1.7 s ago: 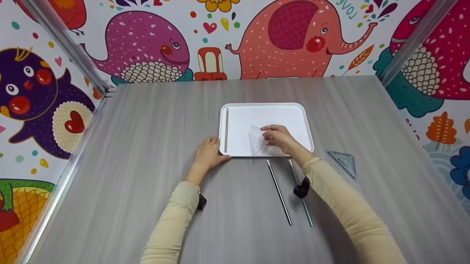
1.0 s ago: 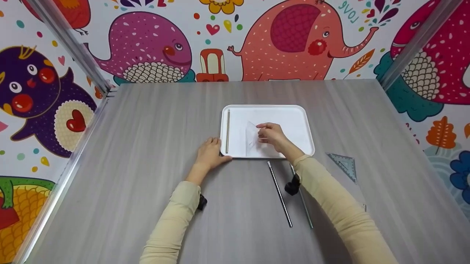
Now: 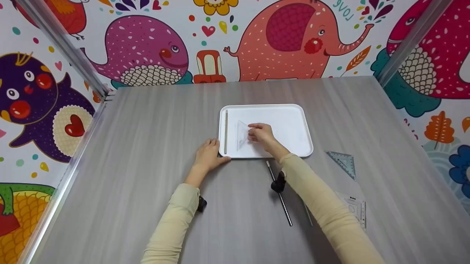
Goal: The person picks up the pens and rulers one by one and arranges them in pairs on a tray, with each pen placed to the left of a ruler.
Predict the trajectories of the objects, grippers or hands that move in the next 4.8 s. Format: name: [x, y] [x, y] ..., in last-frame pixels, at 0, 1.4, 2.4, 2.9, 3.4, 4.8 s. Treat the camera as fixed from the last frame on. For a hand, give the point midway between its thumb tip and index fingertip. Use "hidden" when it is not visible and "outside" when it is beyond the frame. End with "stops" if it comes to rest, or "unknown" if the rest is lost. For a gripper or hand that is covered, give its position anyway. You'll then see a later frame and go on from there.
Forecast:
right hand: [248, 133] [242, 132] [245, 132] [243, 133] [249, 147] [264, 181]

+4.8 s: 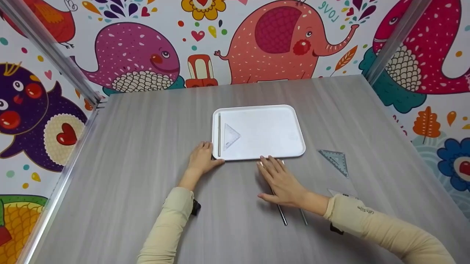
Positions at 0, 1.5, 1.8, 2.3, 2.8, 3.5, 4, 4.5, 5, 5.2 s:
black pencil: [273, 194] [273, 193] [272, 193] [274, 195] [271, 192] [263, 179] [254, 169] [253, 156] [251, 150] [252, 148]
right hand: [258, 182] [272, 199] [273, 199] [274, 200] [272, 199] [263, 187] [256, 178] [253, 165] [252, 159] [252, 156]

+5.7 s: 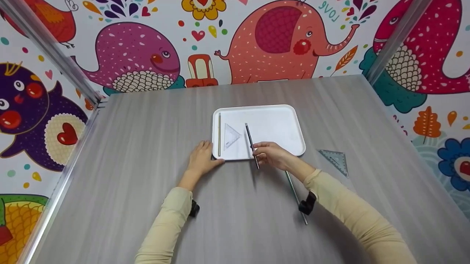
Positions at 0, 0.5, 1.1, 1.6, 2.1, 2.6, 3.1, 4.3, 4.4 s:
black pencil: [253, 146] [252, 146] [253, 143] [254, 142] [255, 138] [254, 137] [255, 131] [247, 132] [246, 132]
right hand: [252, 155] [252, 155] [253, 152] [254, 151] [254, 147] [254, 145] [255, 139] [247, 139] [247, 139]

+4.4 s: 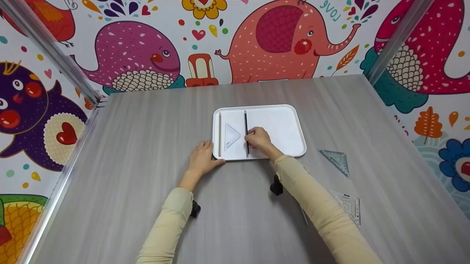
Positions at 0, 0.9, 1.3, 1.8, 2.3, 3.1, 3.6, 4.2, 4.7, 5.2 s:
right hand: [247, 139] [246, 139] [245, 137] [250, 136] [255, 144] [276, 169] [295, 179] [322, 183] [337, 191] [347, 200]

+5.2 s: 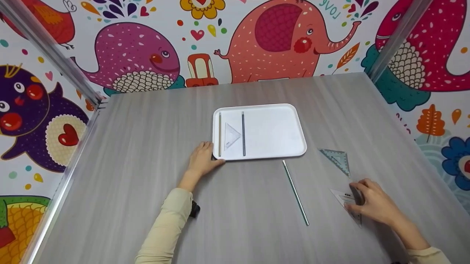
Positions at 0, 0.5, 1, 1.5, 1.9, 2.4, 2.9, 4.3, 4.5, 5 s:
clear triangle ruler with black markings: [348, 202] [349, 203] [349, 204] [348, 208] [343, 205] [329, 196] [316, 194] [287, 157] [284, 156] [279, 155]
right hand: [348, 199] [349, 203] [349, 204] [352, 203] [349, 198] [338, 185] [324, 179] [295, 152] [291, 150] [286, 150]

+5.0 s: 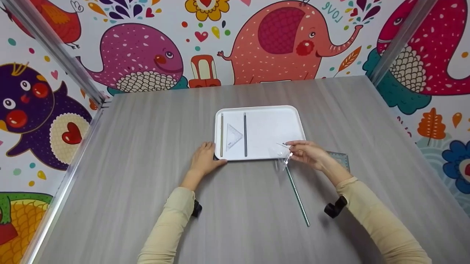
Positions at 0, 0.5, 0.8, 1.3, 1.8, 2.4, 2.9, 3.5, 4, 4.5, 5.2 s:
clear triangle ruler with black markings: [281, 155] [276, 153] [276, 151] [269, 147] [265, 143] [260, 139] [258, 137] stops
right hand: [288, 151] [283, 150] [283, 148] [276, 143] [272, 139] [266, 135] [264, 133] [261, 133] [260, 133] [264, 133] [276, 131]

